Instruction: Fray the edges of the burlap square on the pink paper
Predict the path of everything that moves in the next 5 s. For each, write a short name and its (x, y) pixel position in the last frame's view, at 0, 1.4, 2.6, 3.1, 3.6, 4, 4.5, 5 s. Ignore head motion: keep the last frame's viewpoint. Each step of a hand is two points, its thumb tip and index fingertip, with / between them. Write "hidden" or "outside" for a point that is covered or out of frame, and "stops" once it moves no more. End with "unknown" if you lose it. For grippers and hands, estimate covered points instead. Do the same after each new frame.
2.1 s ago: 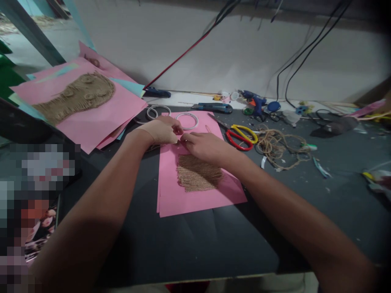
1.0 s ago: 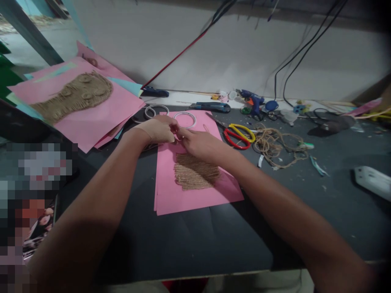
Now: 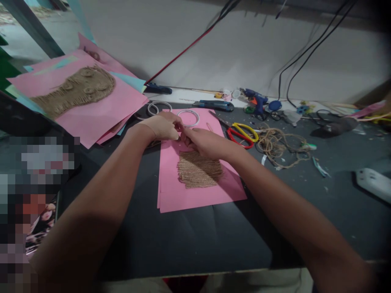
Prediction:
white tape backing strip: (183, 138) (187, 141) (252, 141) (262, 151) (275, 163) hidden hidden hidden
short jute twine strand: hidden hidden hidden hidden (160, 135) (190, 134) (197, 144) (195, 148)
left hand: (175, 138)/(182, 133) (178, 139)/(182, 133) (178, 136)/(181, 129) (158, 132)/(160, 129) (153, 137)/(159, 135) (182, 134)/(182, 132) (189, 144)/(189, 144) (183, 146)/(188, 148)
right hand: (195, 147)/(182, 141) (192, 139)/(187, 137) (247, 134)/(248, 135) (218, 138)/(215, 143) (163, 149)/(161, 152) (196, 136)/(197, 136) (208, 145)/(203, 146) (209, 146)/(201, 149)

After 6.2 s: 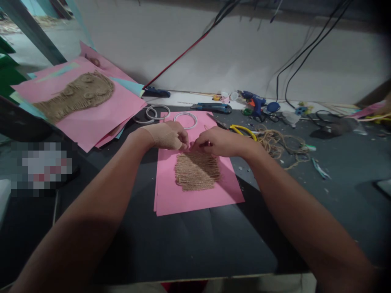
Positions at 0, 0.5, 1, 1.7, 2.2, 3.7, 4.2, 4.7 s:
right hand: (205, 148)/(192, 153) (204, 149)/(195, 154) (206, 148)/(203, 150) (198, 148)/(208, 151) (203, 151)/(206, 152) (195, 151)/(201, 149) (193, 149)/(200, 149) (195, 144)/(202, 147)

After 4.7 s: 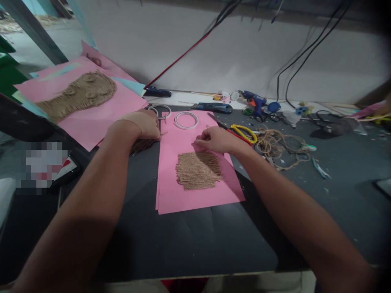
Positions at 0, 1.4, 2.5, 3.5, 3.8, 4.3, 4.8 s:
short jute twine strand: hidden (193, 135) (192, 151) stops
right hand: (196, 144)/(203, 147) (196, 138)/(197, 134) (197, 149)/(197, 149) (199, 148)/(196, 148) (199, 148)/(200, 149) (203, 148)/(208, 151) (201, 148)/(210, 152)

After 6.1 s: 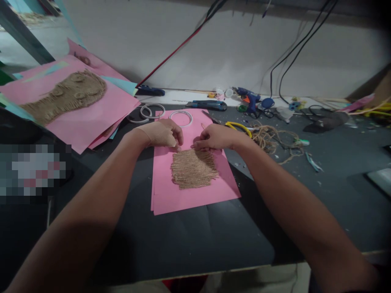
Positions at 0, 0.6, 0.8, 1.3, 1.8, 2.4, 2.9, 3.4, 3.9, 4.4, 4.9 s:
short jute twine strand: hidden hidden hidden hidden hidden hidden hidden hidden hidden (161, 140) (169, 137)
left hand: (176, 150)/(180, 147) (175, 150)/(180, 147) (176, 150)/(179, 147) (182, 150)/(180, 147) (187, 150)/(179, 145) (186, 151)/(178, 144) (184, 150)/(178, 144) (180, 150)/(176, 145) (176, 131)/(171, 129) (160, 142)/(165, 141) (165, 140)/(171, 141)
right hand: (194, 147)/(205, 150) (195, 149)/(204, 150) (194, 147)/(205, 150) (195, 148)/(204, 149) (195, 148)/(203, 149) (195, 149)/(204, 149) (191, 149)/(199, 146) (193, 150)/(199, 146) (183, 139)/(184, 140) (172, 153)/(170, 149) (176, 146)/(174, 147)

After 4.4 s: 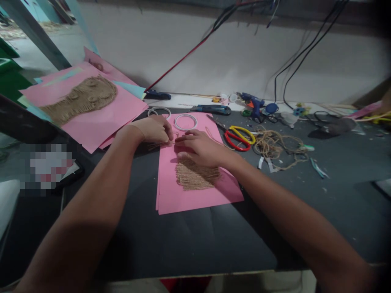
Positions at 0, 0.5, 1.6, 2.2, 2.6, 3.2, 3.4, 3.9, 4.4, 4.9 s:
short jute twine strand: (167, 142) (175, 140) (186, 128) (182, 123) (210, 132) (198, 143) (198, 143) (191, 145) (190, 147) (189, 151)
left hand: (166, 144)/(170, 143) (172, 142)/(176, 143) (186, 135)/(182, 135) (166, 129)/(168, 127) (177, 127)/(176, 123) (183, 142)/(187, 145) (183, 142)/(185, 146) (176, 138)/(175, 138) (180, 142)/(181, 139) (182, 147)/(183, 146)
right hand: (177, 155)/(175, 151) (181, 149)/(179, 149) (190, 128)/(185, 128) (195, 121)/(195, 128) (214, 126)/(212, 136) (211, 137)/(208, 142) (211, 137)/(208, 142) (207, 142)/(208, 143) (200, 146)/(196, 146) (199, 148)/(196, 150)

